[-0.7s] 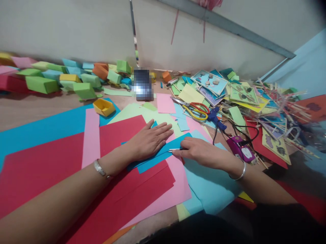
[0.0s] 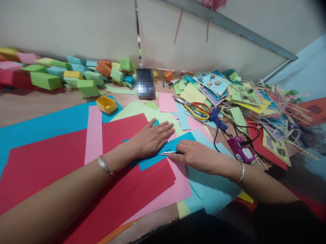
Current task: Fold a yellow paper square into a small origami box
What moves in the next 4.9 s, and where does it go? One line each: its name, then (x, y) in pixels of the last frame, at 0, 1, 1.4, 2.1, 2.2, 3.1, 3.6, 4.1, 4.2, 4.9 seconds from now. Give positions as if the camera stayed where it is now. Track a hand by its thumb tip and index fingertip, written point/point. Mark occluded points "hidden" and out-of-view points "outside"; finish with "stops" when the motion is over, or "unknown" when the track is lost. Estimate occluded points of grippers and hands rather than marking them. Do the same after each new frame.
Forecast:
small metal scissors with dark handles: (171, 153) (162, 159) (158, 160) (153, 163) (152, 163) (184, 132) (184, 132) (159, 157) (159, 157) (156, 161)
folded blue paper sheet: (150, 147) (150, 147) (150, 147) (150, 147) (150, 147) (153, 145) (156, 144) (157, 139) stops
left hand: (168, 139)/(175, 132) (168, 139)/(175, 132) (168, 139)/(175, 131) (168, 139)/(176, 131) (168, 139)/(176, 131) (143, 152)/(148, 136) (154, 143)/(151, 139) (156, 137)/(158, 125) (155, 138)/(164, 120) (147, 152)/(163, 138)
right hand: (171, 159)/(172, 156) (163, 165)/(166, 163) (159, 166)/(161, 163) (153, 168)/(159, 166) (153, 170)/(160, 169) (203, 137)/(187, 134) (197, 135)/(183, 134) (170, 160)/(161, 157) (169, 161)/(160, 157) (160, 170)/(164, 168)

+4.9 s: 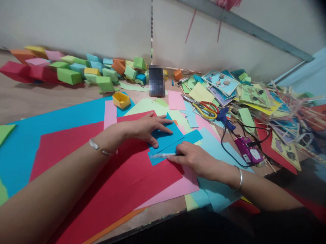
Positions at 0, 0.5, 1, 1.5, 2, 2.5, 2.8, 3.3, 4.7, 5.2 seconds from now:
small metal scissors with dark handles: (166, 155) (197, 129) (207, 133) (207, 133) hidden hidden hidden hidden (197, 120) (197, 123)
folded blue paper sheet: (167, 135) (166, 134) (166, 136) (171, 128) (172, 122) (194, 121) (189, 122) (193, 146) (167, 114) (167, 111)
blue paper rectangle: hidden hidden (187, 109) (203, 103) stops
left hand: (156, 146)/(172, 135) (153, 137)/(170, 119) (167, 108)/(167, 104) (164, 137)/(161, 129) (156, 123)/(160, 119) (173, 115)/(170, 110) (176, 117)/(164, 110) (189, 134)/(182, 111) (163, 105)/(151, 99) (161, 106)/(152, 100)
right hand: (169, 163)/(172, 162) (203, 138)/(198, 133) (198, 112)/(198, 112) (199, 116)/(194, 111) (190, 119)/(188, 111) (193, 123)/(193, 116) (194, 124)/(195, 117) (190, 136)/(182, 118) (203, 124)/(199, 123) (202, 126)/(199, 126)

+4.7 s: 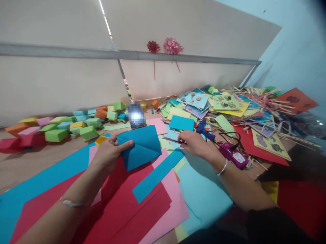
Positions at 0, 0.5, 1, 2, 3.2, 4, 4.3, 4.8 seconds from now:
small metal scissors with dark handles: (176, 141) (175, 144) (171, 155) (174, 156) (174, 155) (173, 152) (173, 154) (171, 157)
folded blue paper sheet: (140, 147) (140, 144) (139, 156) (147, 156) hidden (149, 157) (149, 157) (150, 154)
left hand: (137, 139)/(129, 136) (137, 140)/(129, 136) (136, 146)/(126, 133) (148, 179)/(151, 148) unknown
right hand: (183, 143)/(180, 142) (181, 146)/(179, 146) (178, 151)/(176, 154) (183, 152)/(180, 156) (182, 151)/(180, 154) (181, 151)/(179, 153) (181, 152)/(179, 154) (180, 154)/(178, 156)

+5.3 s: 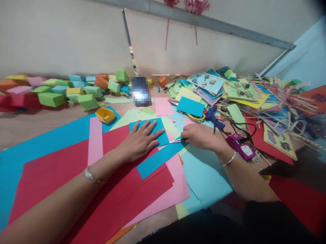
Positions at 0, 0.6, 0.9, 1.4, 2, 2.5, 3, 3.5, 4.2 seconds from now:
small metal scissors with dark handles: (178, 142) (185, 148) (185, 136) (187, 136) (185, 138) (182, 142) (183, 139) (182, 138) (178, 139)
right hand: (188, 139)/(185, 141) (188, 139)/(187, 144) (189, 132)/(184, 137) (191, 127)/(190, 130) (197, 140)/(196, 141) (196, 143)/(195, 144) (197, 139)/(193, 142) (195, 140)/(192, 141) (189, 141)/(187, 143)

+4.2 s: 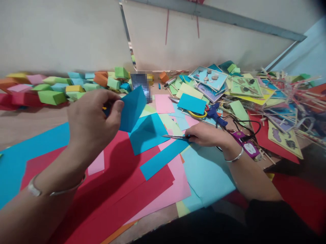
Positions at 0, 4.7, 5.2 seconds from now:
large pink paper sheet: (173, 188) (189, 128) (198, 117)
left hand: (124, 102)/(126, 105) (155, 162)/(154, 168) (155, 126)/(148, 116)
right hand: (190, 139)/(188, 141) (220, 100)/(220, 102) unknown

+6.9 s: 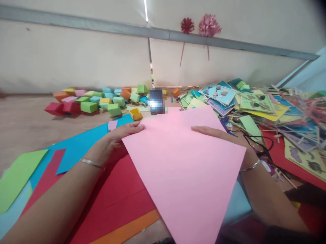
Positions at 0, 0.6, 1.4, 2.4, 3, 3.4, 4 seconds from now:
large pink paper sheet: (186, 166) (185, 170) (172, 143) (176, 134) (175, 129) (178, 135) (175, 154)
left hand: (149, 129)/(149, 126) (152, 141)/(151, 139) (155, 132)/(156, 134) (159, 131)/(157, 134) (154, 127)/(154, 127) (166, 136)/(161, 141) (164, 135)/(153, 144)
right hand: (207, 144)/(194, 130) (204, 162)/(194, 163) (191, 133)/(197, 136) (197, 129)/(203, 131) (200, 124)/(206, 120) (192, 130)/(193, 127) (189, 131)/(190, 132)

